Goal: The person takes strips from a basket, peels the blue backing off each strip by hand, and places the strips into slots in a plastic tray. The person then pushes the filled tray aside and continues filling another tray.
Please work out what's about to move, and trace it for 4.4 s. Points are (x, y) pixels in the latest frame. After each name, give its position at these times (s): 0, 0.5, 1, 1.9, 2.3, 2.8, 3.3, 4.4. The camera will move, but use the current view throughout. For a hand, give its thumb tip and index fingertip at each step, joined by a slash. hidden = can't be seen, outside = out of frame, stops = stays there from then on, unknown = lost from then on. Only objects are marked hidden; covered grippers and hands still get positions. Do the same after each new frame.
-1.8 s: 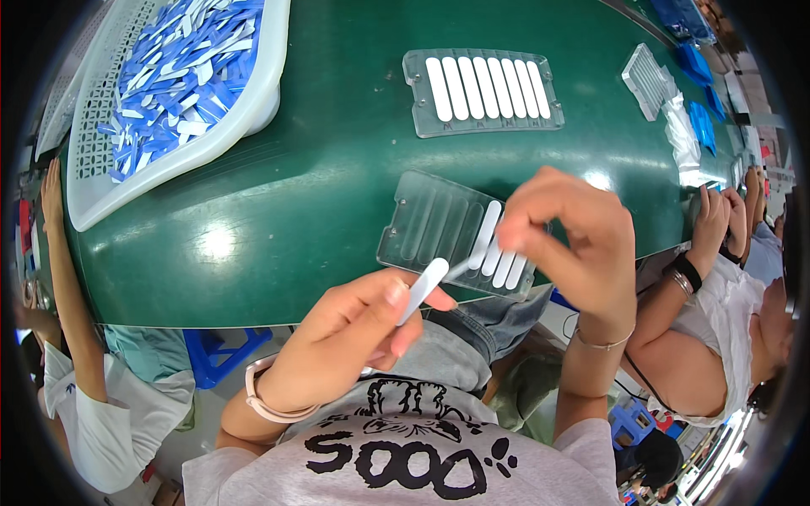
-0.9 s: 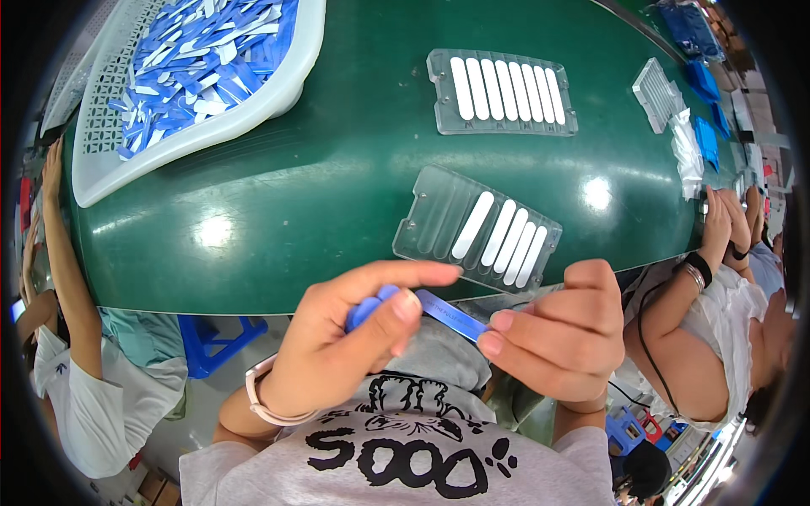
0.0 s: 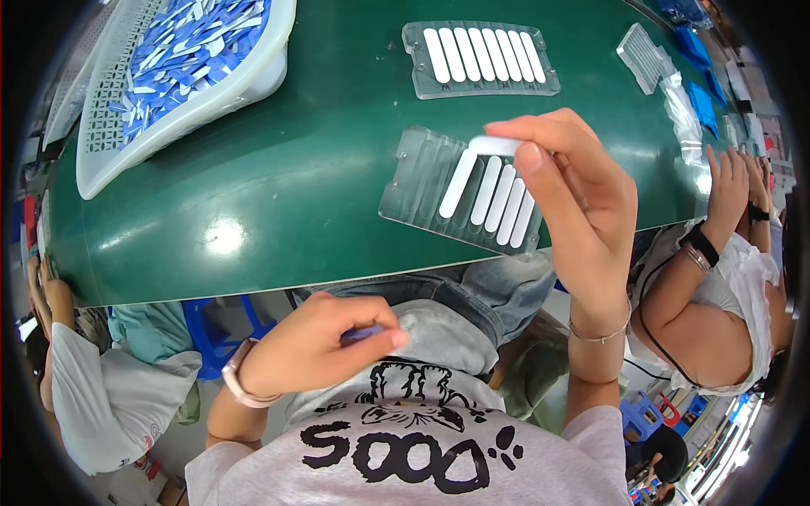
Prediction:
bunch of blue and white strips: (362, 334) (368, 327) (375, 317) hidden hidden (416, 265) (367, 284) (345, 223)
white strip with blue back: (458, 183) (458, 183) (458, 183) (457, 184) (440, 184) stops
white strip with blue back: (501, 147) (441, 178) (427, 179) stops
white strip with blue back: hidden hidden (429, 283) (459, 218) (470, 193) (450, 188) stops
left hand: (395, 345)/(389, 335) (343, 274)/(337, 256) (428, 311)/(424, 298) (414, 278)/(440, 205) (412, 283)/(445, 223) (421, 243)/(431, 191) (402, 249)/(420, 266) (330, 224)/(369, 252)
right hand: (523, 151)/(504, 136) (447, 166)/(448, 149) (458, 279)/(443, 238) (507, 234)/(514, 216) (489, 186)/(491, 151) (429, 287)/(433, 251) (481, 224)/(482, 220) (442, 174)/(461, 135)

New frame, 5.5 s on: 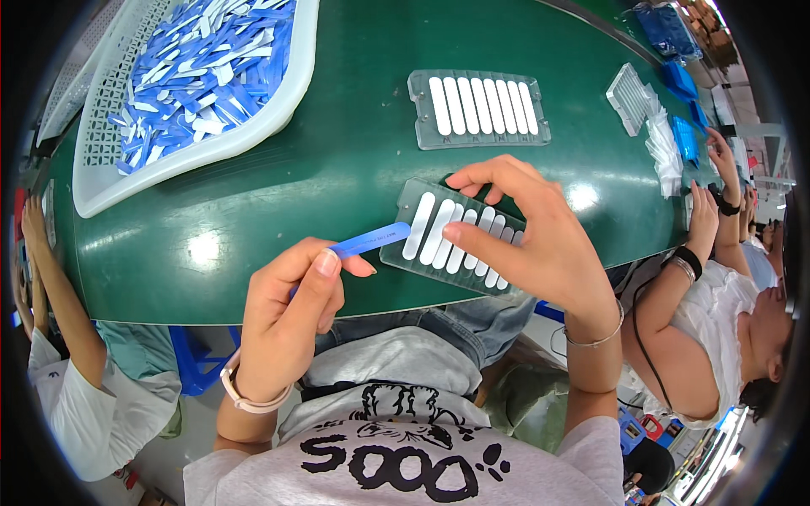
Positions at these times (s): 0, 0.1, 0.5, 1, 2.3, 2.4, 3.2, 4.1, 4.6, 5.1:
clear plastic slotted tray: (461, 240) (461, 239) (457, 238) (459, 239) (513, 141) (518, 130) (556, 96) stops
clear plastic slotted tray: hidden hidden hidden hidden (654, 97) (654, 97) (640, 99) (536, 226) (487, 251) (487, 251)
clear plastic slotted tray: hidden hidden hidden hidden (656, 93) (656, 93) (646, 94) (538, 217) (497, 121) (497, 179)
bunch of blue and white strips: (354, 245) (355, 244) (352, 246) (347, 244) (362, 218) (360, 220) (377, 231) (388, 255) (392, 263) (447, 291)
left hand: (325, 251)/(360, 271) (326, 251)/(361, 271) (322, 250)/(356, 270) (319, 247)/(347, 271) (329, 232)/(358, 252) (330, 228)/(359, 247) (348, 235)/(375, 257) (369, 257)/(390, 276) (376, 264)/(395, 282) (444, 296)/(453, 308)
right hand: (457, 240)/(463, 192) (452, 234)/(461, 189) (464, 238)/(470, 197) (489, 250)/(487, 208) (533, 195)/(562, 122) (541, 175)/(567, 112) (639, 145)/(629, 93) (546, 258)/(540, 174) (487, 176)/(497, 96) (518, 295)/(508, 242)

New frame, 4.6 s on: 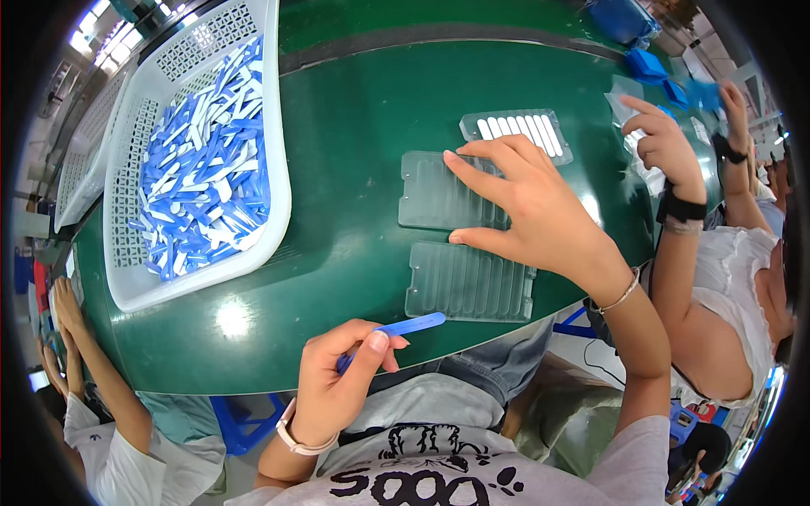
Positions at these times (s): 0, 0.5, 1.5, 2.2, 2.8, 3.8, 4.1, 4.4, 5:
clear plastic slotted tray: (458, 191) (461, 241) stops
bunch of blue and white strips: (392, 330) (441, 346) (418, 370) (444, 391) (439, 387) (429, 368) (421, 389) (437, 384) (413, 369)
white strip with blue back: hidden hidden hidden (477, 377) (505, 326) (502, 312) stops
white strip with blue back: hidden hidden hidden hidden hidden (506, 321) (491, 314) stops
left hand: (378, 334)/(398, 344) (438, 351)/(450, 359) (438, 353)/(431, 287) (478, 390)/(502, 394) (451, 395)/(475, 342) (451, 371)/(461, 324) (436, 381)/(446, 315) (450, 387)/(456, 319) (422, 387)/(460, 347)
right hand: (463, 238)/(457, 163) (500, 341)/(481, 300) (504, 354)/(514, 331) (489, 388)/(482, 367) (537, 308)/(543, 302) (512, 347)/(525, 323) (495, 352)/(497, 336) (500, 365)/(506, 341) (507, 395)/(507, 398)

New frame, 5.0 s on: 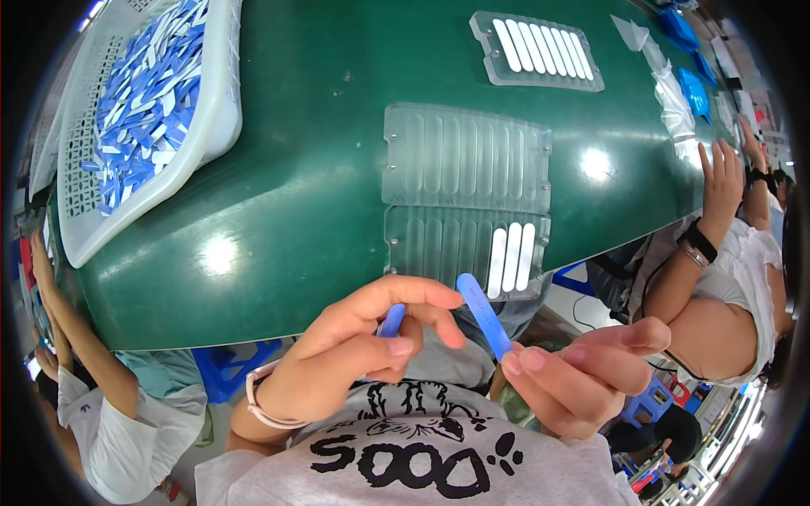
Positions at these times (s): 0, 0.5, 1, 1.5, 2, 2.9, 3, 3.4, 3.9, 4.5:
bunch of blue and white strips: (391, 325) (397, 339) (409, 325) (423, 321) (437, 318) (426, 330) (423, 332) (377, 331) (367, 350) (433, 325)
white strip with blue back: (485, 316) (501, 259) (477, 253) stops
white strip with blue back: hidden hidden hidden hidden hidden hidden hidden (479, 274) (480, 255) (480, 255)
left hand: (402, 349)/(455, 299) (409, 348)/(423, 259) (408, 335)/(429, 283) (432, 348)/(475, 276) (412, 345)/(435, 293) (430, 338)/(431, 321) (431, 340)/(432, 321) (413, 339)/(420, 297) (260, 270)/(368, 223) (422, 338)/(449, 310)
right hand: (511, 368)/(510, 372) (521, 250)/(523, 240) (504, 234)/(521, 222) (491, 309)/(497, 284) (565, 240)/(552, 236) (510, 263)/(556, 223) (499, 272)/(527, 230) (513, 265)/(511, 254) (466, 267)/(497, 242) (461, 309)/(461, 296)

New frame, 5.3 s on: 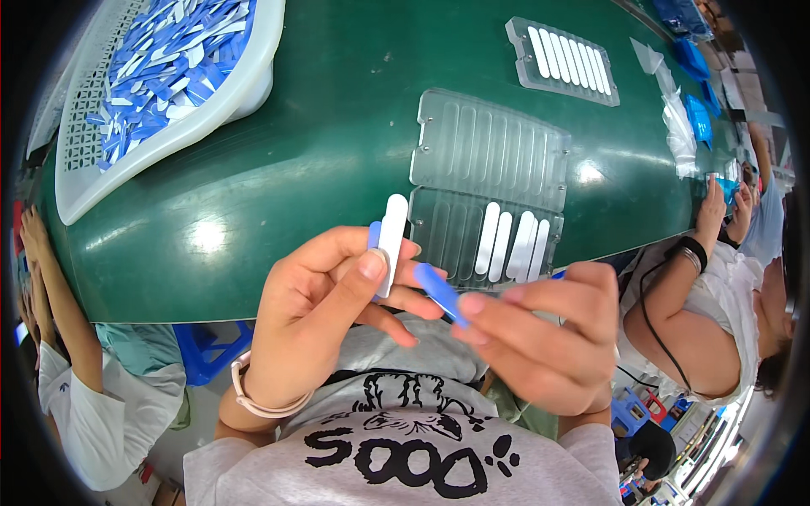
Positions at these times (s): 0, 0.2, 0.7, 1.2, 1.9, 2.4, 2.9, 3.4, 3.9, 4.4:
bunch of blue and white strips: (387, 244) (415, 255) (438, 240) (417, 256) (450, 335) (472, 337) (462, 329) (471, 412) (428, 390) (403, 348)
white strip with blue back: (442, 295) (457, 285) (494, 231) (458, 243) (474, 244) stops
white strip with blue back: hidden hidden hidden hidden hidden hidden hidden (489, 405) (486, 396) (491, 236)
left hand: (372, 251)/(411, 245) (394, 267)/(432, 249) (422, 260)/(442, 240) (401, 263)/(408, 241) (420, 307)/(445, 307) (442, 322)/(442, 316) (423, 320)/(439, 315) (436, 395)/(467, 383) (434, 377)/(446, 395) (395, 336)/(414, 329)
right hand: (483, 334)/(492, 330) (481, 306)/(495, 296) (504, 285)/(506, 261) (461, 306)/(468, 261) (483, 310)/(506, 250) (522, 290)/(498, 251) (510, 329)/(521, 245) (482, 372)/(498, 362) (500, 379)/(498, 405) (517, 241)/(507, 233)

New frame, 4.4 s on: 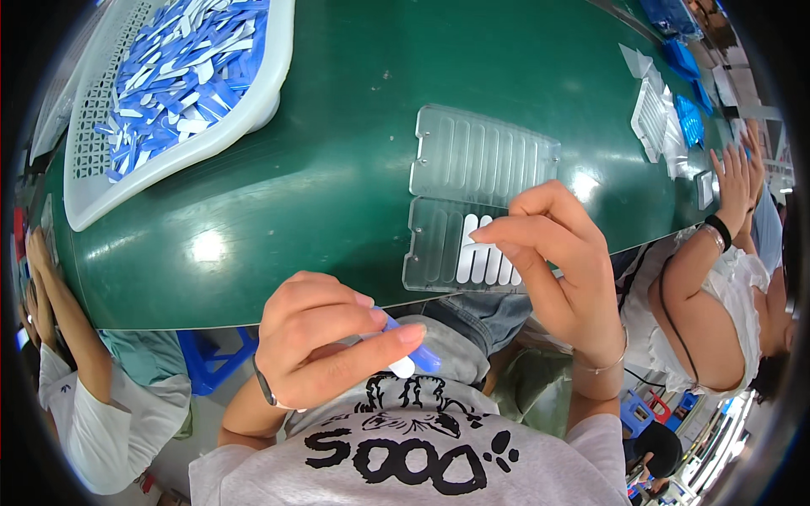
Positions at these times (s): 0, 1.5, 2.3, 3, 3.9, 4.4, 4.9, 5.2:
bunch of blue and white strips: (406, 348) (382, 294) (363, 259) (539, 182) (587, 223) (564, 290) (588, 255) hidden
white strip with blue back: (486, 240) (455, 247) (455, 247) (455, 247) (455, 247) (455, 247) (455, 247) hidden
white strip with blue back: hidden (438, 307) (441, 249) (438, 245) (425, 241) (420, 239) (449, 246) hidden
left hand: (398, 337)/(416, 329) (394, 294)/(408, 286) (356, 264)/(356, 226) (430, 271)/(429, 192) (420, 313)/(435, 250) (433, 351)/(417, 256) (465, 298)/(459, 197) (453, 258)/(443, 150)
right hand: (511, 244)/(501, 236) (483, 331)/(475, 341) (459, 234)/(470, 208) (568, 186)/(551, 179) (616, 212)/(598, 213) (587, 283)/(592, 286) (579, 259)/(582, 260) (508, 311)/(525, 305)

